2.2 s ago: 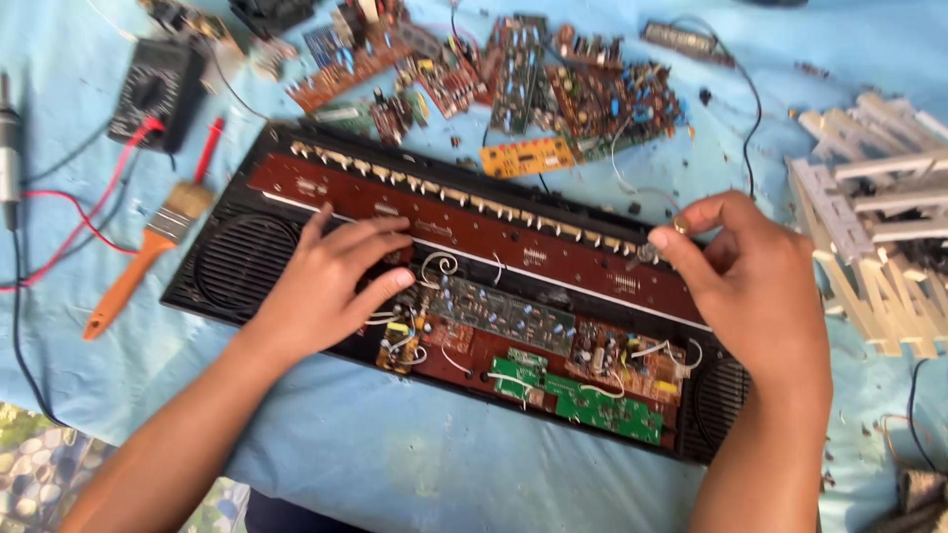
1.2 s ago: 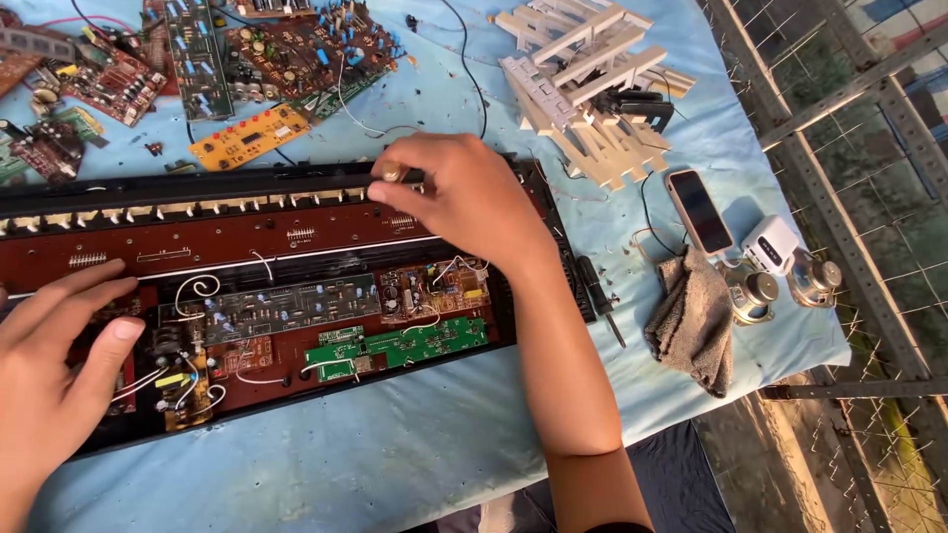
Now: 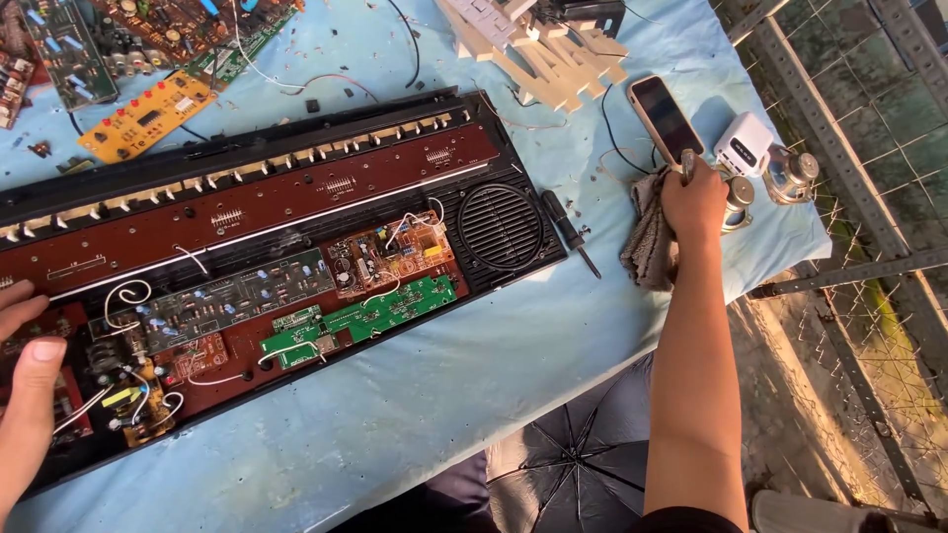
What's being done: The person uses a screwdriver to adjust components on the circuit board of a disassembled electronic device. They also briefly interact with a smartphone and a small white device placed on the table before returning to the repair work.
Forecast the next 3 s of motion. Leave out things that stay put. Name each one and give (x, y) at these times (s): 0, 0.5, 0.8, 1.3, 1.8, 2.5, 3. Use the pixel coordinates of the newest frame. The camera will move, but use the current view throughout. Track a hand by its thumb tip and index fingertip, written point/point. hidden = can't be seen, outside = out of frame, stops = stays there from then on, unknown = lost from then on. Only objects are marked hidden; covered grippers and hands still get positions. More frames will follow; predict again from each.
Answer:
clear-handled screwdriver with brass cap: (687, 164) (680, 156) (486, 141) (195, 120) (257, 114) (256, 137) (251, 140)
right hand: (680, 173)/(686, 187) (669, 166)/(696, 139) (490, 153)/(480, 140) (176, 133)/(206, 128) (251, 119)/(220, 57) (253, 117)/(270, 96) (247, 128)/(263, 105)

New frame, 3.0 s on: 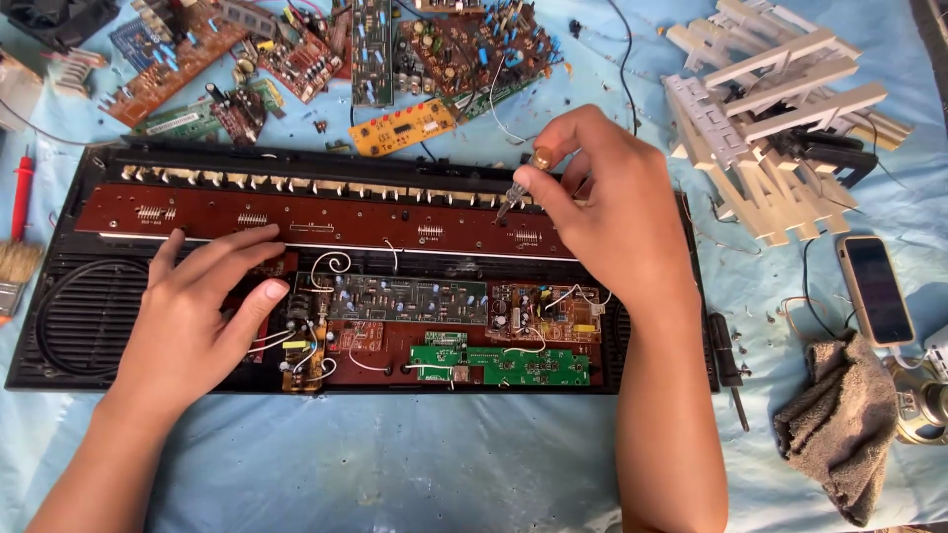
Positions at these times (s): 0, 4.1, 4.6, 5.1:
clear-handled screwdriver with brass cap: (521, 185) (916, 311) outside (926, 476)
right hand: (522, 175)/(548, 162) (869, 306)/outside outside (924, 455)/outside

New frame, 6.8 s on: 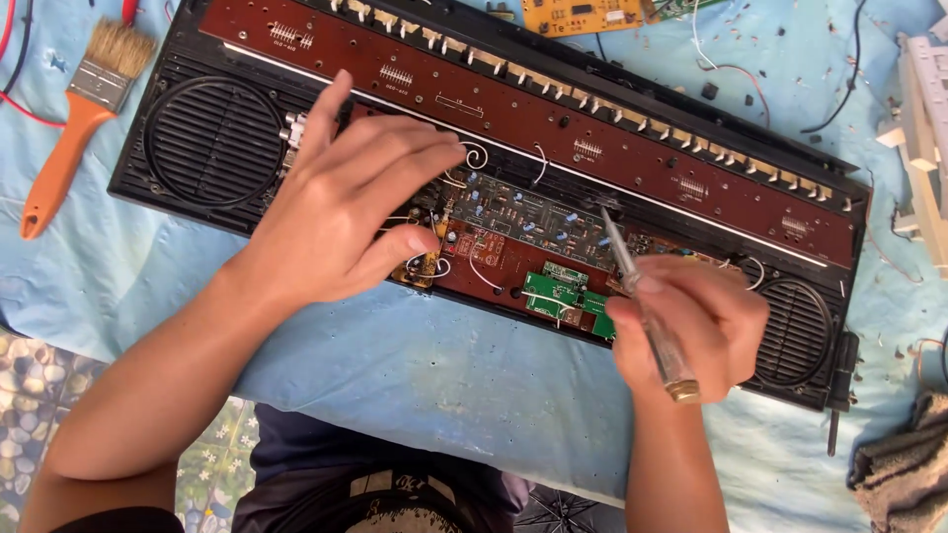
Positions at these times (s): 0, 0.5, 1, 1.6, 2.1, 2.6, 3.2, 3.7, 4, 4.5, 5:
clear-handled screwdriver with brass cap: (646, 308) (592, 273) (656, 277) (587, 255) (583, 262) (597, 275) (609, 257) (630, 234) (629, 226) (654, 238) (662, 246)
left hand: (435, 245)/(461, 155) (443, 276)/(469, 184) (434, 289)/(472, 185) (437, 297)/(470, 195) (434, 293)/(467, 193) (436, 292)/(465, 193) (439, 285)/(465, 192) (448, 295)/(467, 189) (449, 283)/(466, 183) (440, 279)/(470, 183) (444, 274)/(470, 182)
right hand: (619, 304)/(648, 288) (582, 288)/(649, 276) (647, 285)/(743, 294) (574, 265)/(626, 234) (577, 269)/(625, 249) (589, 282)/(651, 275) (605, 262)/(665, 236) (628, 238)/(698, 207) (627, 230)/(689, 201) (657, 241)/(712, 238) (665, 248)/(719, 243)

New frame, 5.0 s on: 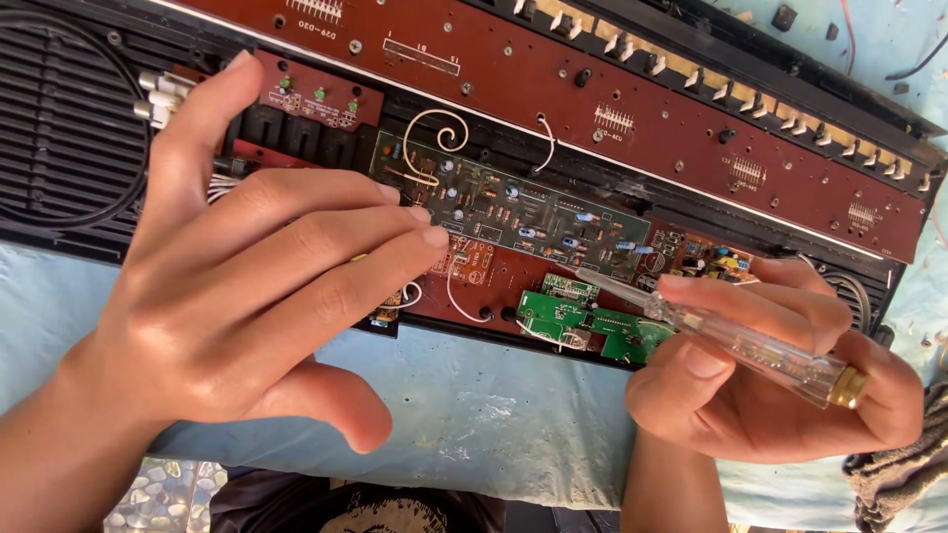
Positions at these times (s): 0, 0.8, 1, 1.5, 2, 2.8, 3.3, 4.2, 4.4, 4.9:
clear-handled screwdriver with brass cap: (726, 338) (733, 331) (709, 340) (597, 220) (556, 210) (561, 204) (573, 190) (545, 204) (543, 202) (605, 281)
left hand: (387, 456)/(429, 236) (385, 463)/(427, 241) (409, 465)/(419, 250) (390, 443)/(380, 289) (374, 438)/(355, 303) (319, 486)/(338, 309) (324, 472)/(332, 304) (323, 477)/(330, 310) (311, 488)/(326, 319) (334, 452)/(329, 301)
right hand: (729, 339)/(826, 358) (733, 335)/(873, 384) (717, 329)/(870, 368) (608, 189)/(643, 143) (557, 181)/(586, 89) (557, 192)/(569, 96) (563, 160)/(605, 166) (557, 150)/(593, 189) (571, 133)/(605, 177) (675, 256)/(748, 250)

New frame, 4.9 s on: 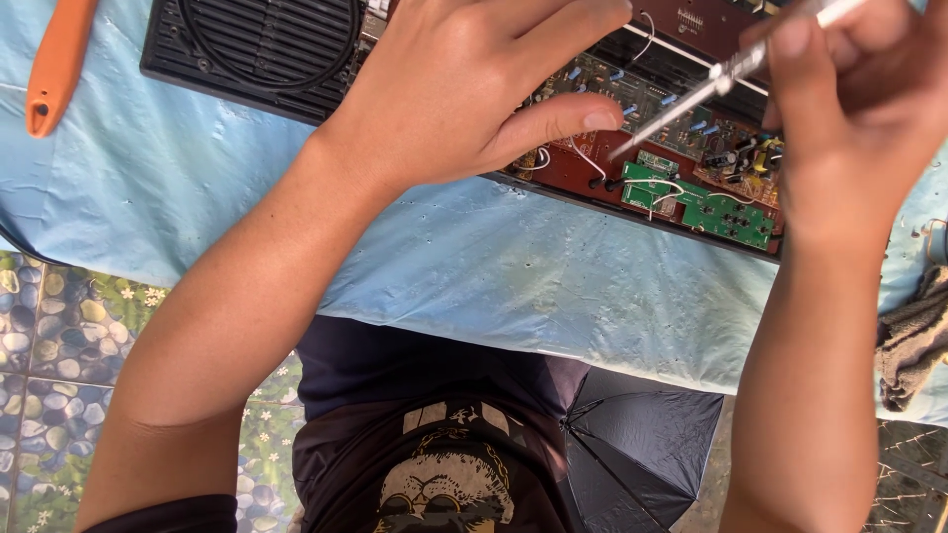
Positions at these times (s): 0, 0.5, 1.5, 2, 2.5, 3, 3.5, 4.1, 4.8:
clear-handled screwdriver with brass cap: (733, 70) (660, 169) (768, 215) (767, 175) (751, 178) (749, 125) (738, 143) (764, 140) (772, 154)
left hand: (621, 113)/(617, 13) (622, 129)/(621, 27) outside outside outside outside outside outside outside
right hand: (795, 19)/(843, 7) (647, 175)/(702, 132) (782, 229)/(823, 223) (793, 201)/(816, 183) (774, 202)/(790, 183) (751, 157)/(779, 149) (738, 178)/(775, 159) (773, 178)/(796, 163) (778, 191)/(805, 175)

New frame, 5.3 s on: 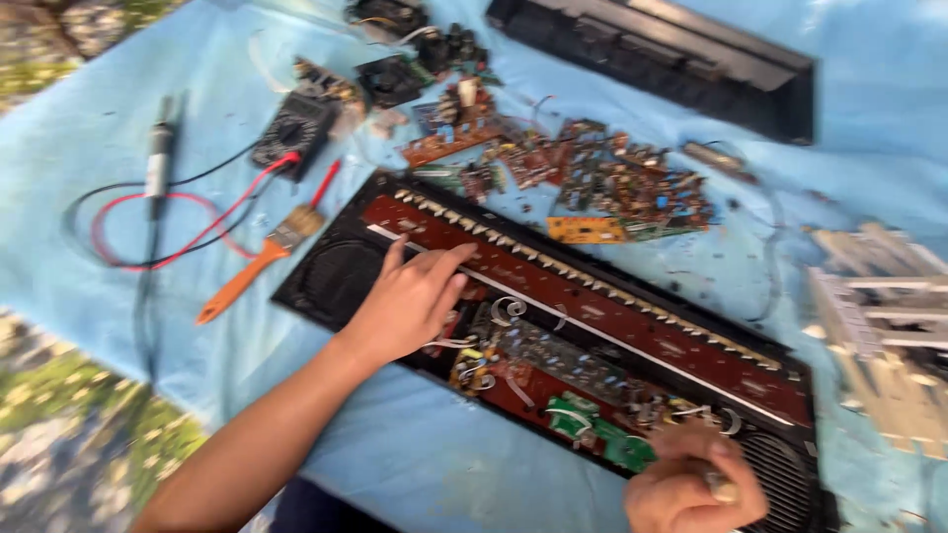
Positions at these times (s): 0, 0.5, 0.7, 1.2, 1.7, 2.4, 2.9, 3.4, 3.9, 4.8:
clear-handled screwdriver with brass cap: (708, 475) (774, 468) (792, 417) (800, 383) (826, 406) (778, 394) (763, 390) (728, 377) (723, 376) (714, 375)
left hand: (460, 279)/(473, 251) (465, 283)/(477, 255) (471, 282)/(483, 256) (477, 277)/(485, 254) (481, 282)/(486, 256) stops
right hand: (717, 474)/(723, 449) (770, 478)/(767, 453) (768, 415)/(798, 412) (812, 408)/(823, 389) (832, 418)/(862, 411) (781, 390)/(815, 391) (784, 399)/(809, 381) (741, 381)/(765, 366) (737, 375)/(760, 360) (698, 375)/(749, 355)

